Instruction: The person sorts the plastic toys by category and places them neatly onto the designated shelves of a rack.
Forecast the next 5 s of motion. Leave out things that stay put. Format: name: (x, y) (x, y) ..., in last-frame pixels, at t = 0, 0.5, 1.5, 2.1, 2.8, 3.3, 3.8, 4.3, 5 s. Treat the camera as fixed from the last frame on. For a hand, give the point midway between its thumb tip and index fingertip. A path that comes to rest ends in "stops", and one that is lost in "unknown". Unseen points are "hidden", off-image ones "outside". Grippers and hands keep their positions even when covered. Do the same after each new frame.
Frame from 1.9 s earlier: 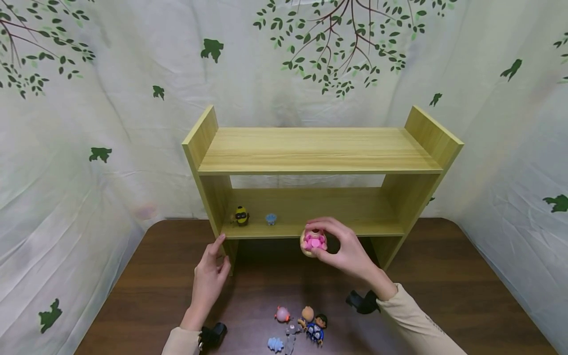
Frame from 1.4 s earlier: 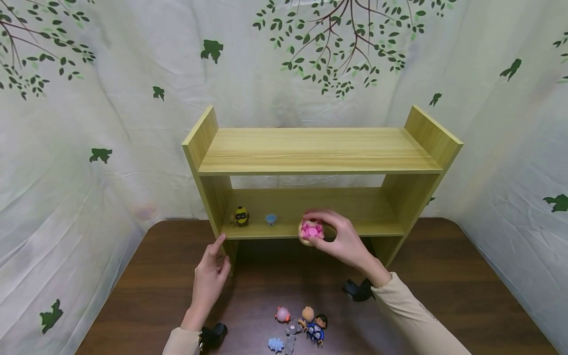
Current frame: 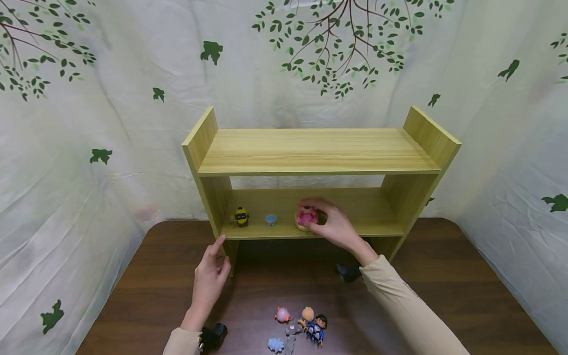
right hand: (292, 214) (291, 212) (306, 214) (315, 224) (315, 242) (309, 258) (303, 277) (299, 296) (296, 307)

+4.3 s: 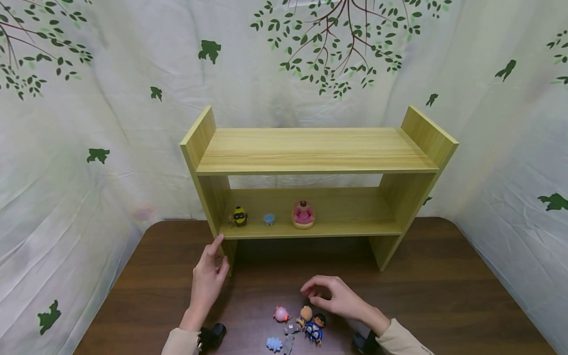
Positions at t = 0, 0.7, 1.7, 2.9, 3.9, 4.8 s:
small peach-headed figurine: (304, 315) (304, 315) (305, 314) (305, 290) (309, 278) (312, 269)
right hand: (298, 295) (294, 306) (293, 313) (296, 288) (298, 275) (303, 265)

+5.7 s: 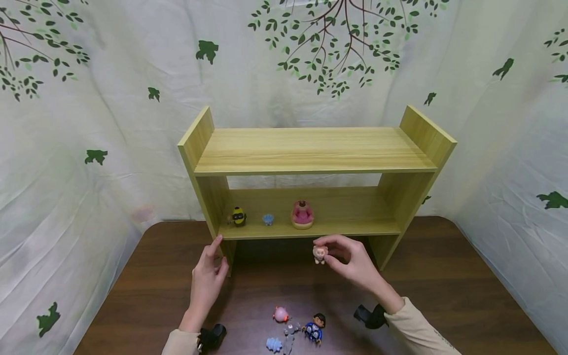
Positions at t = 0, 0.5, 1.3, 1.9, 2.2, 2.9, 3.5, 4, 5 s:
small peach-headed figurine: (319, 254) (324, 247) (334, 229) (335, 222) (336, 219) stops
right hand: (312, 251) (315, 245) (324, 227) (326, 219) (326, 216) (326, 214) (329, 213) (338, 215) (333, 240)

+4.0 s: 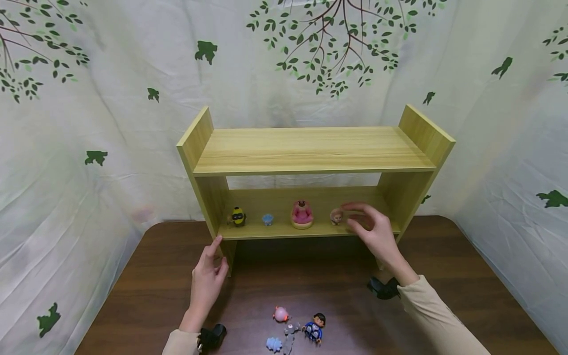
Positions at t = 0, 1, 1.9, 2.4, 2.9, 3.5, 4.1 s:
right hand: (338, 215) (333, 239) (318, 265) (312, 282) (306, 299) (303, 314) (302, 325)

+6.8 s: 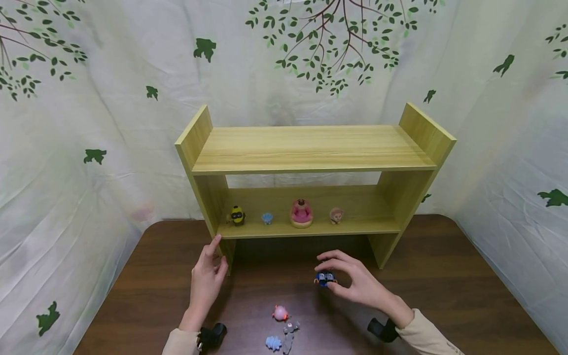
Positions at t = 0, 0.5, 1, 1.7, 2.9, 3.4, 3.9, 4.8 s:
black-haired doll in blue outfit: (324, 279) (329, 270) (335, 264) (345, 253) (356, 231) (362, 224) (365, 218) (365, 214)
right hand: (312, 278) (317, 270) (323, 264) (335, 252) (348, 230) (354, 222) (355, 214) (357, 209)

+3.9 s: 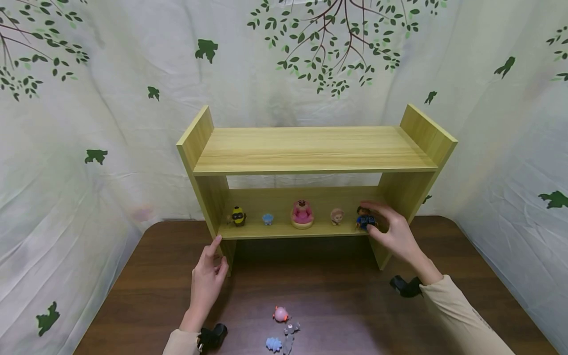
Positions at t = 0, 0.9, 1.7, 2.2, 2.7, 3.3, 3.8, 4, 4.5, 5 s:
right hand: (356, 215) (358, 210) (359, 209) (357, 214) (344, 228) (319, 256) (307, 271) (301, 279) (289, 296) (281, 306)

